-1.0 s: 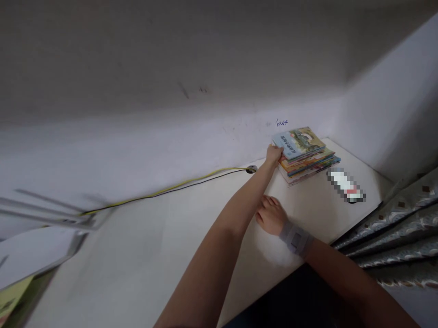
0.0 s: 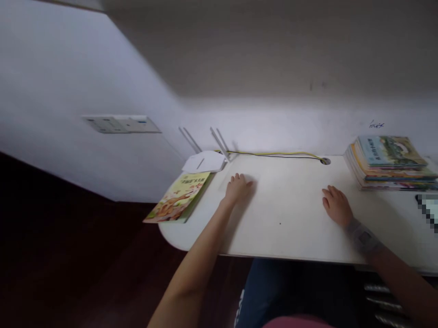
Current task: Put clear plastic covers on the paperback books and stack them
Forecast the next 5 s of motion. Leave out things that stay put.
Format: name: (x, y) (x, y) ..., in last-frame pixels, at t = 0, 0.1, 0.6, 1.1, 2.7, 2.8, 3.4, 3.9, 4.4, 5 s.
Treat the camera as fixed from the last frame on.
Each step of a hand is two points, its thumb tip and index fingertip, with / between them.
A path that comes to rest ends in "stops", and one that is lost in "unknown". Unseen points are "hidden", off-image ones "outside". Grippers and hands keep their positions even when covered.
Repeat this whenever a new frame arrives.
yellow paperback picture book: (179, 197) (179, 197) (179, 197) (179, 197) hidden (245, 180) (311, 198) (302, 187) (283, 199) (281, 201)
clear plastic book cover: (237, 179) (237, 182) (273, 182) (299, 204) (296, 204) (296, 204) (289, 203) (286, 205) (289, 203) (292, 202)
left hand: (254, 181)/(248, 176) (251, 186)/(245, 180) (268, 184)/(269, 185) (251, 222)/(252, 209) unknown
right hand: (325, 198)/(323, 191) (325, 198)/(323, 191) (301, 207)/(308, 187) (317, 229)/(309, 217) (315, 229)/(312, 212) (310, 231)/(309, 210) (322, 212)/(324, 208) (295, 209)/(300, 190) (261, 229)/(262, 212) (295, 240)/(294, 219)

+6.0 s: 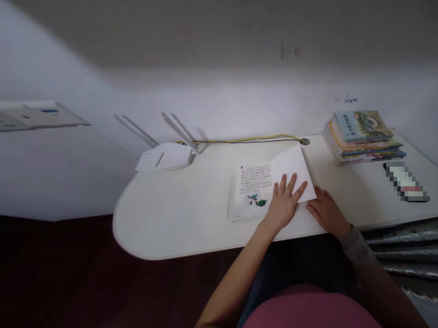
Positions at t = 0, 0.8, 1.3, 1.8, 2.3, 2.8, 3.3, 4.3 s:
left hand: (295, 199)/(306, 183) (300, 210)/(296, 192) (304, 211)/(299, 192) stops
right hand: (306, 208)/(304, 206) (313, 210)/(309, 196) (312, 211)/(309, 196) (314, 209)/(315, 189) (311, 209)/(312, 192) (305, 198)/(305, 181) (301, 182)/(301, 170) (303, 191)/(302, 175)

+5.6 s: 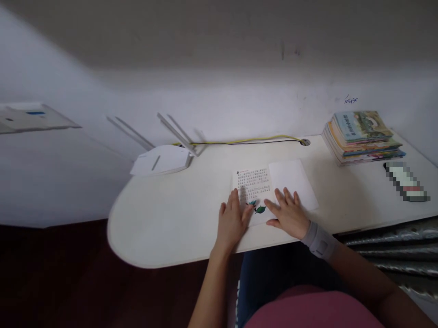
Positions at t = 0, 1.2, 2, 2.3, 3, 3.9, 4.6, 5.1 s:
yellow paperback picture book: (271, 190) (277, 188) (284, 188) (288, 187) (289, 189) (313, 186) (312, 185) (305, 187)
clear plastic book cover: (270, 190) (274, 189) (278, 189) (279, 189) (281, 190) (270, 184) (267, 191) (266, 190)
left hand: (249, 206)/(237, 189) (249, 205)/(239, 195) (249, 205)/(241, 195) (248, 204)/(242, 195) (245, 203)/(234, 196) (247, 188)/(247, 191) (304, 212)/(292, 193) (275, 203)/(267, 186)
right hand: (266, 224)/(265, 201) (276, 217)/(280, 194) (283, 216)/(286, 193) (287, 214)/(289, 192) (288, 215)/(292, 193) (331, 190)/(326, 181) (340, 190)/(329, 182) (282, 187)/(277, 176)

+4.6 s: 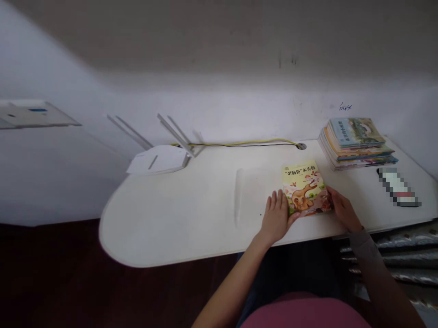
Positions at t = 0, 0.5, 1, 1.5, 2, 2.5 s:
yellow paperback picture book: (306, 189) (299, 191) stops
clear plastic book cover: (261, 194) (260, 193) (253, 194) stops
left hand: (298, 215)/(287, 196) (269, 206)/(261, 189) (268, 212)/(251, 195) stops
right hand: (332, 194)/(323, 186) (276, 190)/(272, 179) (264, 195)/(256, 186) (274, 179)/(275, 160) (270, 183)/(273, 173) (271, 185)/(274, 174)

